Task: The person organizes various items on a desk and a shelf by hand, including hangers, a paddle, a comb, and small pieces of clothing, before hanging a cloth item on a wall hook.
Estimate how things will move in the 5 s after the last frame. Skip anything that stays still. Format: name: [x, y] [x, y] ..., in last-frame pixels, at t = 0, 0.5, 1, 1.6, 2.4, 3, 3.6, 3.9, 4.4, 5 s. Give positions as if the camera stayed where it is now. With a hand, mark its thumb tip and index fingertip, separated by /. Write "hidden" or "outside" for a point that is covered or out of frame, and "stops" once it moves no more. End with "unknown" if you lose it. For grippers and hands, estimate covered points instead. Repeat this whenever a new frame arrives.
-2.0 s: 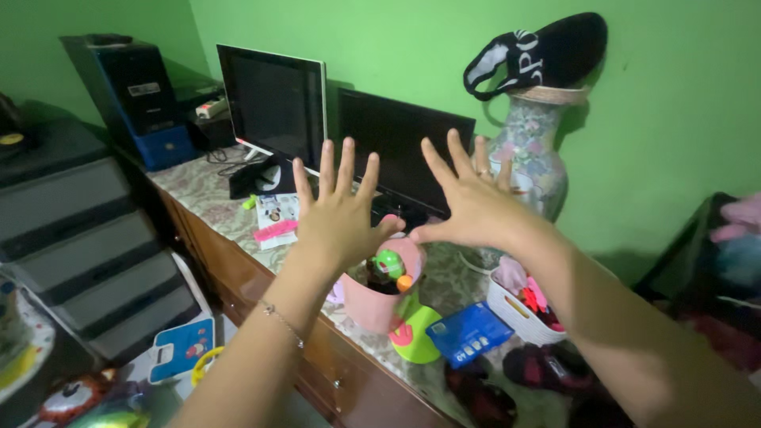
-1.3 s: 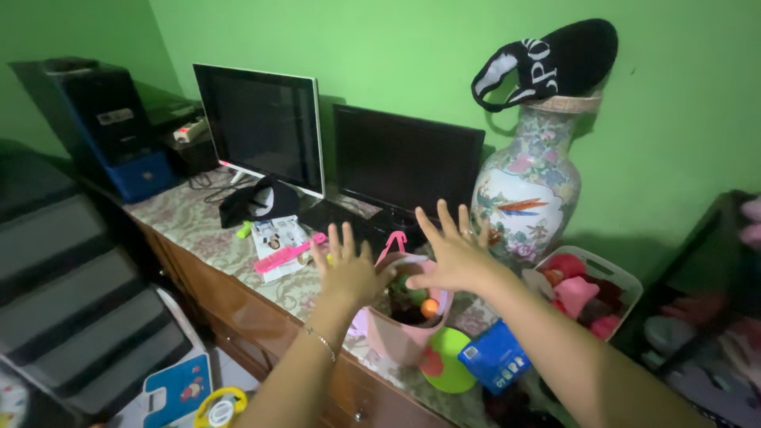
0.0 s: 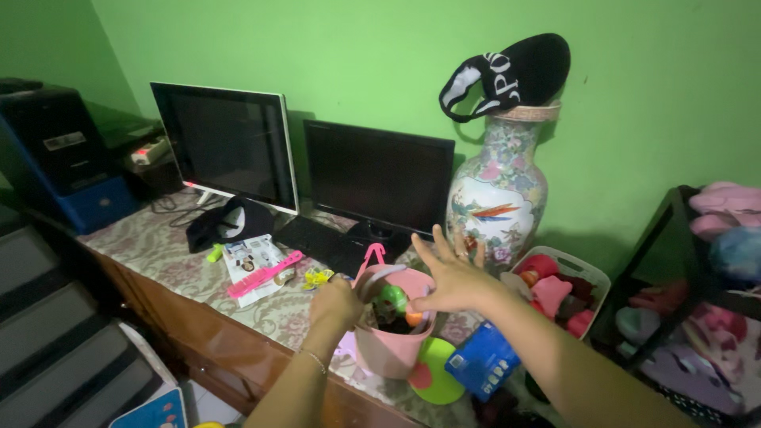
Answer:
pink plastic bucket: [391, 323] [426, 286] [435, 281] [441, 279] [444, 284] [443, 281] [444, 284] [442, 283] [444, 288] [456, 285]
left hand: [357, 299]/[343, 293] [394, 274]/[388, 281] [414, 281]/[406, 291] [422, 284]/[413, 293] [428, 293]/[424, 303] [431, 288]/[425, 302] [433, 282]/[424, 296] [432, 280]/[422, 294] [433, 272]/[400, 277] [520, 350]/[482, 285]
right hand: [412, 314]/[417, 236] [430, 297]/[435, 217] [439, 311]/[438, 233] [447, 328]/[440, 250] [450, 340]/[440, 262] [453, 341]/[442, 266] [453, 342]/[444, 269] [456, 339]/[444, 271] [474, 327]/[471, 245] [511, 310]/[513, 217]

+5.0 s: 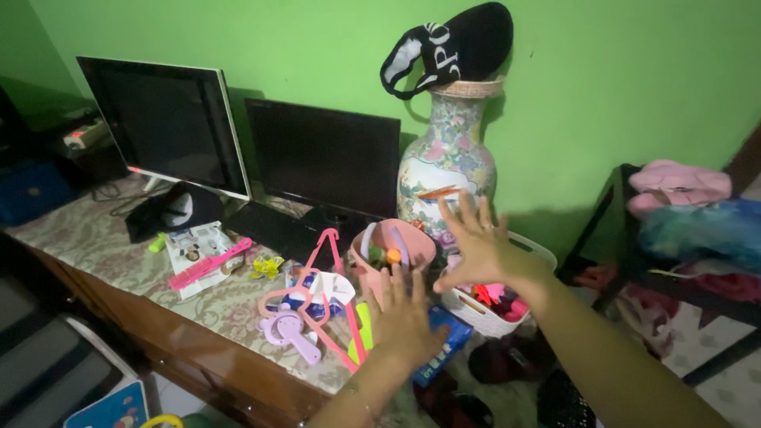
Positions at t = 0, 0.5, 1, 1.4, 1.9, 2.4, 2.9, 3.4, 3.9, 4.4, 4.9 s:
blue plastic packet: [444, 344] [444, 344] [444, 344] [441, 332] [447, 336] [455, 342] [477, 274] [506, 264] [511, 268] [505, 269] [502, 265]
left hand: [447, 330]/[413, 268] [459, 363]/[414, 311] [447, 352]/[399, 302] [450, 375]/[402, 313] [446, 366]/[409, 315] [465, 369]/[416, 321] [488, 312]/[447, 265] [525, 293]/[480, 259] [521, 300]/[485, 263] [514, 309]/[482, 268] [507, 302]/[477, 263]
right hand: [441, 291]/[445, 199] [448, 346]/[423, 248] [450, 346]/[426, 250] [463, 381]/[438, 284] [473, 391]/[449, 294] [476, 377]/[454, 275] [499, 323]/[470, 224] [536, 327]/[509, 240] [539, 342]/[510, 246] [527, 343]/[501, 249] [527, 351]/[503, 257]

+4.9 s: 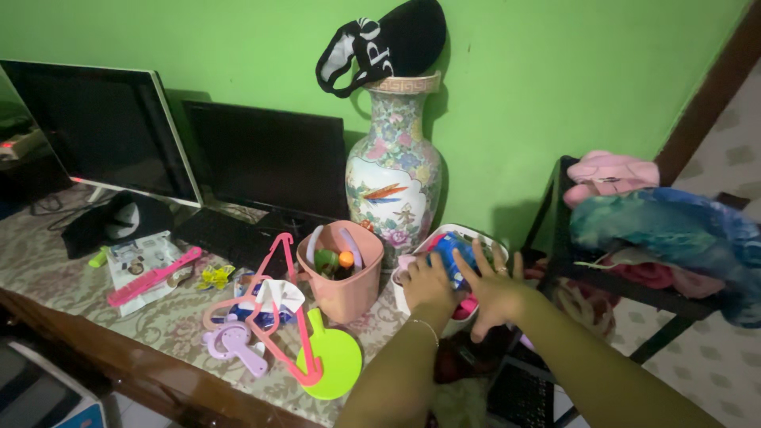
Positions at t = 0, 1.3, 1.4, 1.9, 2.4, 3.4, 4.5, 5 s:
blue plastic packet: [455, 258] [441, 267] stops
left hand: [464, 295]/[434, 257] [362, 388]/[313, 316] [329, 383]/[276, 319] [245, 364]/[192, 315] [277, 336]/[248, 288] [272, 330]/[247, 285] [251, 310]/[214, 268] [250, 305]/[214, 266]
right hand: [482, 342]/[458, 250] [378, 390]/[346, 297] [354, 378]/[321, 297] [288, 324]/[273, 302] [303, 306]/[300, 291] [280, 333]/[272, 294] [285, 330]/[275, 316] [281, 334]/[290, 323]

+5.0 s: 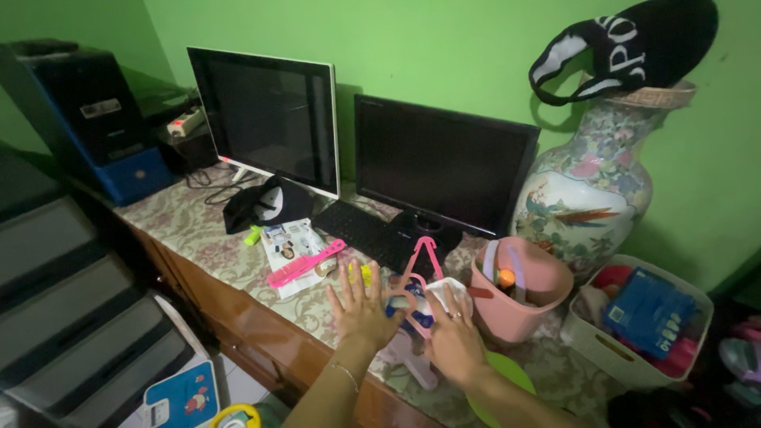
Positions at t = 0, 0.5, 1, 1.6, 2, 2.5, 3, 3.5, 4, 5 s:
pink clothes hangers: [421, 290] [422, 288] [411, 282] [413, 261] [424, 226] [495, 157] [563, 190] [550, 209] [548, 211] [555, 207]
left hand: [408, 311]/[373, 263] [402, 297]/[364, 258] [394, 249]/[357, 236] [370, 258]/[357, 253] [354, 228]/[354, 221] [395, 187]/[396, 177] [455, 195]/[457, 191] [455, 210]/[452, 203] [499, 267]/[456, 235] [533, 323]/[473, 254]
right hand: [430, 347]/[437, 336] [429, 327]/[436, 328] [419, 325]/[426, 322] [420, 314]/[430, 312] [442, 252]/[473, 210] [517, 186]/[541, 151] [569, 207]/[579, 200] [558, 232]/[567, 221] [561, 230]/[565, 221] [562, 226]/[567, 224]

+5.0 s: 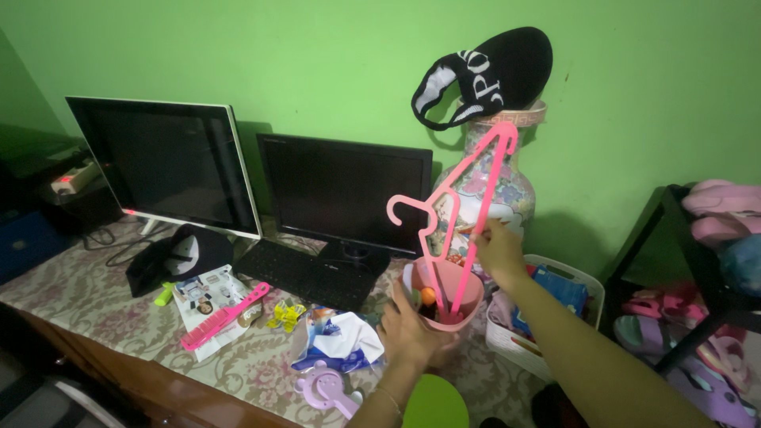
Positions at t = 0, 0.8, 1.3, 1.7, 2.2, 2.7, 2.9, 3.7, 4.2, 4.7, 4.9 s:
pink plastic bucket: [441, 304] [444, 304] [439, 327] stops
lime green paddle: [436, 404] [436, 404] [436, 404] [436, 404] [436, 404] [436, 404] [436, 404] [436, 404] outside [406, 425] [407, 423]
left hand: [457, 340]/[392, 280] [473, 322]/[401, 287] [470, 328]/[400, 284] [436, 319]/[374, 291] [428, 347]/[372, 307] [402, 406]/[353, 353] [399, 424]/[355, 360] [391, 402]/[360, 354] [402, 397]/[378, 379] [396, 387]/[377, 375] [396, 386]/[378, 374]
right hand: [473, 236]/[478, 233] [476, 231]/[479, 231] [473, 231]/[483, 232] [465, 238]/[477, 235] [448, 280]/[484, 248] [395, 411]/[410, 331] [394, 427]/[404, 348] outside/[405, 380] outside/[414, 374] outside/[408, 372] outside/[414, 382]

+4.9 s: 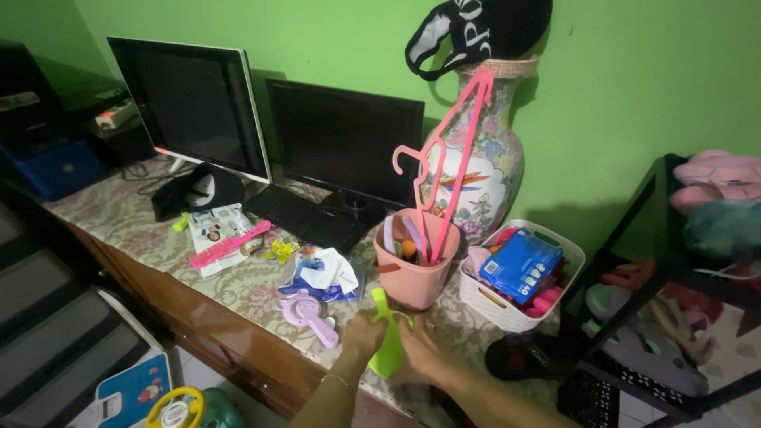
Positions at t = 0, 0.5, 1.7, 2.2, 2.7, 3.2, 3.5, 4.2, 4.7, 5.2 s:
lime green paddle: [385, 341] [385, 323] [486, 221] [546, 231] [431, 149] [166, 191] [125, 215] [107, 189] [139, 192] [146, 201]
left hand: [385, 320]/[371, 311] [376, 326]/[368, 325] [460, 233]/[471, 208] [497, 267]/[492, 212] [419, 207]/[405, 192] [242, 221]/[257, 225] [180, 236]/[192, 239] [159, 218]/[164, 226] [180, 225]/[183, 237] [180, 234]/[184, 245]
right hand: [396, 387]/[400, 317] [392, 378]/[391, 323] [491, 237]/[491, 230] [553, 259]/[565, 243] [452, 204]/[466, 175] [256, 231]/[257, 197] [188, 252]/[204, 209] [216, 204]/[199, 173] [247, 198]/[243, 184] [262, 185]/[265, 182]

